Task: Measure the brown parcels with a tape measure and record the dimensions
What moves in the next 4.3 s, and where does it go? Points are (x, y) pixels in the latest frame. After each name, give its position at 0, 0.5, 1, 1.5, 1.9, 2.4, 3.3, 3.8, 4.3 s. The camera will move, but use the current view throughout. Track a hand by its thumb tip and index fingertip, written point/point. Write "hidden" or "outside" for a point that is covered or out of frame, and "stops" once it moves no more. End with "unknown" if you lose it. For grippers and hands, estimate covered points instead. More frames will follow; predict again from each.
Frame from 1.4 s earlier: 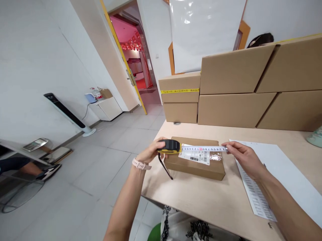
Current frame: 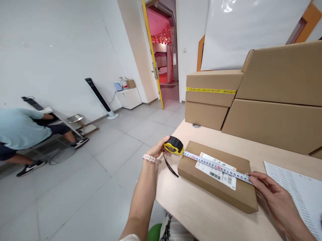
yellow and black tape measure: (174, 145) (174, 146) (174, 146) (174, 146) (174, 149) outside outside outside outside
right hand: (251, 177)/(250, 175) (251, 178)/(250, 175) (251, 177)/(250, 175) (250, 178)/(250, 175) (264, 176)/(261, 175) (234, 148)/(230, 145) (220, 151)/(219, 152) stops

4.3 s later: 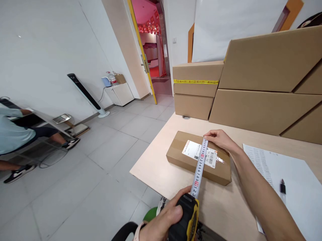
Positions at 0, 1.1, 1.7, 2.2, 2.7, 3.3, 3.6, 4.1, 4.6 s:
yellow and black tape measure: (185, 218) (156, 173) (163, 144) (173, 193) (178, 194) (182, 195) (179, 197) stops
small brown parcel with shipping label: (199, 157) (199, 157) (204, 139) (201, 137) stops
left hand: (179, 207)/(194, 188) (149, 167)/(158, 154) (155, 137)/(167, 129) (164, 173)/(185, 166) (169, 173)/(190, 171) (168, 174)/(198, 186) stops
right hand: (204, 138)/(204, 139) (238, 162)/(233, 156) (224, 148)/(234, 130) (239, 120)/(229, 121) (215, 117)/(209, 122) (212, 118)/(208, 125) (212, 118)/(211, 126) stops

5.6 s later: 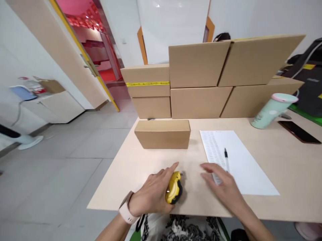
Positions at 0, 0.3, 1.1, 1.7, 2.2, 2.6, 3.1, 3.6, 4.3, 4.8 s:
yellow and black tape measure: (174, 187) (164, 172) (159, 170) stops
black and clear pen: (227, 161) (228, 164) (251, 156) (249, 159) (252, 158) stops
left hand: (174, 203)/(177, 162) (161, 181)/(167, 153) (259, 224)/(242, 179) (251, 217)/(241, 178) stops
right hand: (205, 174)/(201, 167) (225, 163)/(228, 159) (258, 152)/(241, 153) (227, 153)/(229, 157) (227, 156)/(236, 163) stops

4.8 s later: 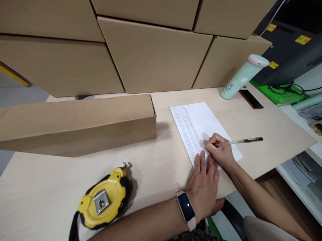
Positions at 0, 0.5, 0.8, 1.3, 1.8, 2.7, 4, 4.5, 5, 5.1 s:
small brown parcel with shipping label: (80, 125) (80, 125) (80, 125) (80, 125) (80, 125) (80, 125) (80, 146) (97, 174) (120, 172) (120, 172)
black and clear pen: (233, 142) (234, 142) (234, 142) (234, 141) (234, 141) (221, 147) (215, 149) stops
right hand: (205, 140)/(214, 148) (205, 141)/(214, 148) (206, 140)/(214, 147) (207, 140)/(214, 147) (207, 140)/(215, 147) (219, 136)/(211, 131) (59, 115)/(83, 83) (138, 183)/(101, 193) outside/(99, 211) unknown

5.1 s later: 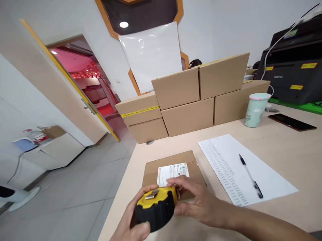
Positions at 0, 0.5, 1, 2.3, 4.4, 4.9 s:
yellow and black tape measure: (155, 208) (158, 179) (139, 168) (124, 185) (138, 235) outside
left hand: (145, 220)/(153, 186) (146, 180)/(155, 168) (129, 168)/(139, 161) (111, 183)/(122, 186) outside/(137, 205) outside/(184, 223)
right hand: (175, 217)/(166, 183) (173, 183)/(177, 172) (199, 166)/(198, 160) unknown

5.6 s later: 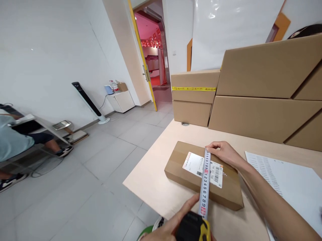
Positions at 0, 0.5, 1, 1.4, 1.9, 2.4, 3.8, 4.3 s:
yellow and black tape measure: (194, 228) (197, 220) (199, 223) (199, 222) (198, 222) (188, 235) (185, 212) (181, 208)
small brown parcel with shipping label: (204, 174) (204, 174) (204, 174) (204, 174) (204, 174) (204, 174) (205, 152) (205, 151)
left hand: outside/(202, 194) (184, 210)/(204, 192) (191, 216)/(207, 194) (191, 217)/(207, 194) (190, 214)/(205, 192) outside/(197, 192) (165, 220)/(193, 181) (169, 185)/(196, 186)
right hand: (206, 148)/(206, 152) (206, 148)/(206, 152) (206, 148)/(206, 152) (206, 148)/(206, 151) (206, 148)/(207, 152) (217, 143)/(211, 141) (220, 164)/(229, 148) (220, 165)/(229, 148)

